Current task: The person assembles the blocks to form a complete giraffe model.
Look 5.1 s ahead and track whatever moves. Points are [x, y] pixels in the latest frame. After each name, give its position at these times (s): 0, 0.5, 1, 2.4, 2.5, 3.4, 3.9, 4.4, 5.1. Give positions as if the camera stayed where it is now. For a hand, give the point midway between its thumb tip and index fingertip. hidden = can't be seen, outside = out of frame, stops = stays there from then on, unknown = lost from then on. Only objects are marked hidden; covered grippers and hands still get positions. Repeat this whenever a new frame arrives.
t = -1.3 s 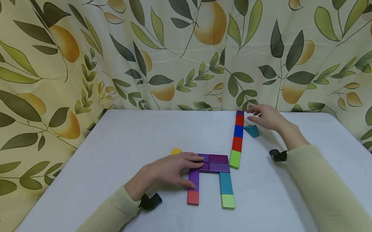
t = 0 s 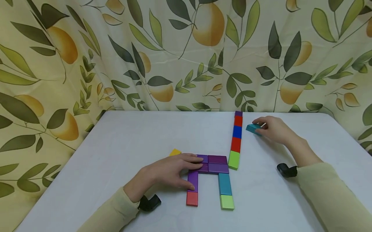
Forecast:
teal triangular block: [253, 128] [251, 121] [249, 116] stops
right hand: [260, 127] [261, 119] [260, 114] [258, 113] [259, 113] [256, 128] [235, 152] [222, 172] [224, 174]

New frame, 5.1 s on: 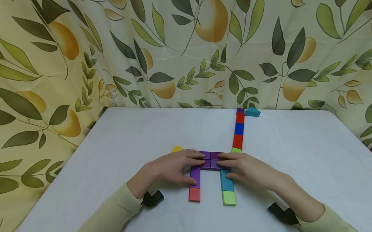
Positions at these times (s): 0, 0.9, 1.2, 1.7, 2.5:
yellow block: [177, 150] [177, 150] [176, 153] [180, 157] hidden
left hand: [208, 173] [190, 155] [184, 155] [185, 159] unknown

